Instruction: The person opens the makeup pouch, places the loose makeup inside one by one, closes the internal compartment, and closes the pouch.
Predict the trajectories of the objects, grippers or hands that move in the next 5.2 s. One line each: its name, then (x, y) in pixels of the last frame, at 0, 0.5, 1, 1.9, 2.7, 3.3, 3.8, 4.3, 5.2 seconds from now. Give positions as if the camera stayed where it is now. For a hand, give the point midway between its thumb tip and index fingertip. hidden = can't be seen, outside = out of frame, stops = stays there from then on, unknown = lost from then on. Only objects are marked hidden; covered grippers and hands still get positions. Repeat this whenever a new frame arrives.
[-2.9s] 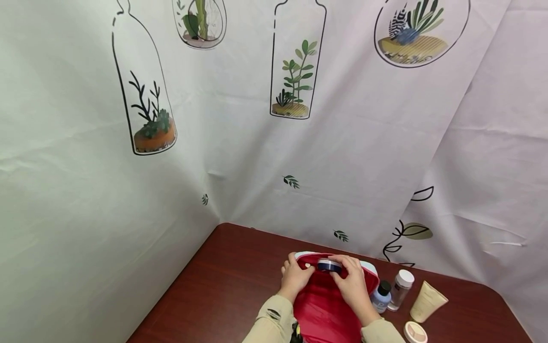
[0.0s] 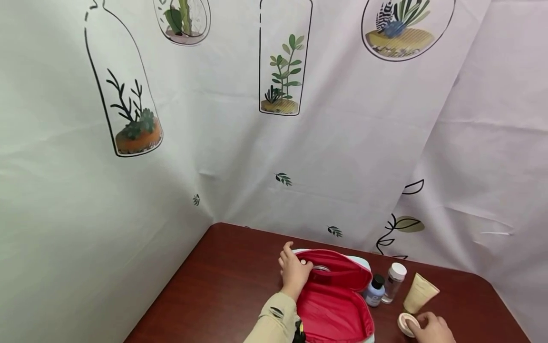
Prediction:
round cream concealer compact: hidden (409, 324) (404, 315) (392, 299) (364, 276) (335, 266) (339, 273) (338, 279) (344, 283)

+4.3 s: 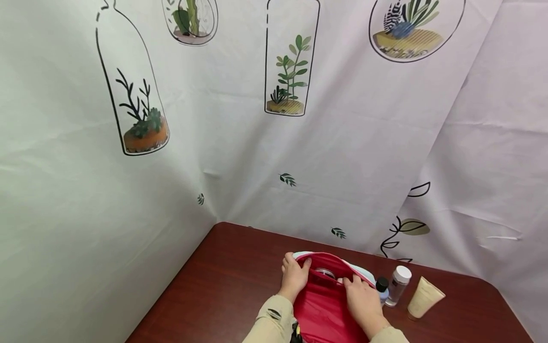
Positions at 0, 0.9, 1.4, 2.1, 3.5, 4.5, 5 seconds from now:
clear bottle with white cap: (397, 286) (396, 286) (396, 288) (410, 268) (329, 293) (322, 300) (323, 300)
right hand: (347, 291) (398, 277) (398, 278) (412, 254) (342, 297) (341, 311) (378, 290)

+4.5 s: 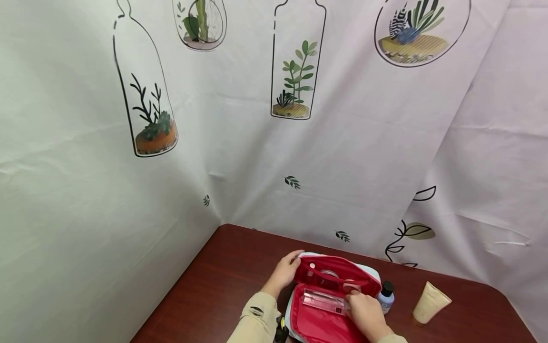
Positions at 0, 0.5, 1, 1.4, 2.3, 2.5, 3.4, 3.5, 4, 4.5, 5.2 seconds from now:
cream cosmetic tube: (430, 303) (430, 303) (426, 307) (427, 305) (395, 306) (380, 306) (332, 315) (328, 317) (321, 315) stops
right hand: (346, 314) (383, 293) (427, 298) (427, 295) (394, 291) (381, 296) (345, 318) (344, 321) (340, 318) (386, 287) (389, 289)

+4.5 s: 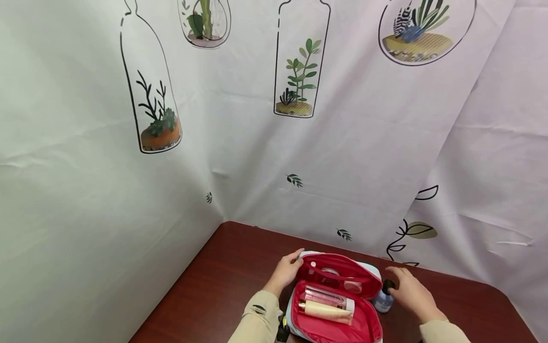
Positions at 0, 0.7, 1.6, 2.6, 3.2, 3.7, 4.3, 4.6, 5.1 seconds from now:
blue bottle with black cap: (384, 297) (392, 293) (347, 308) (328, 329) (335, 329) stops
right hand: (387, 285) (391, 288) (355, 305) (339, 341) (364, 297) (378, 278) (378, 283) stops

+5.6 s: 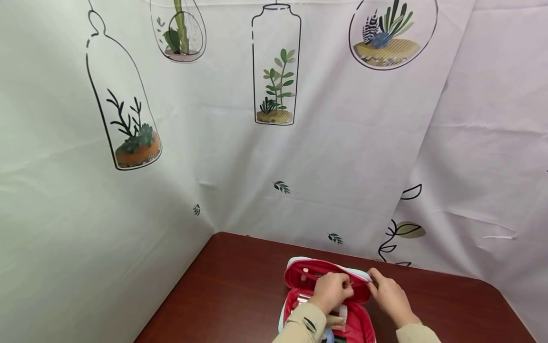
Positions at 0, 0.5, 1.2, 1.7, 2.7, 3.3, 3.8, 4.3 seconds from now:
left hand: (346, 295) (335, 294) (325, 291) (312, 287) (288, 280) (284, 275) (281, 274) (283, 280)

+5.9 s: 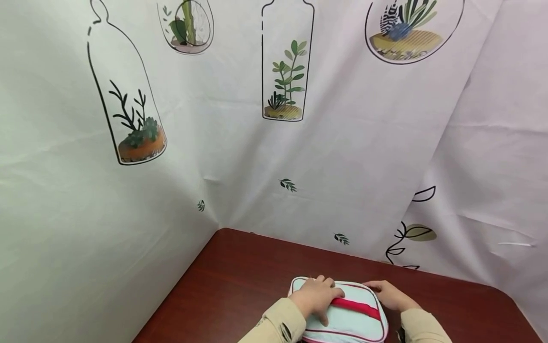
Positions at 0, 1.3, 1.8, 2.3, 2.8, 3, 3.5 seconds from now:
left hand: (334, 317) (336, 315) (335, 312) (335, 310) (334, 306) (334, 305) (333, 300)

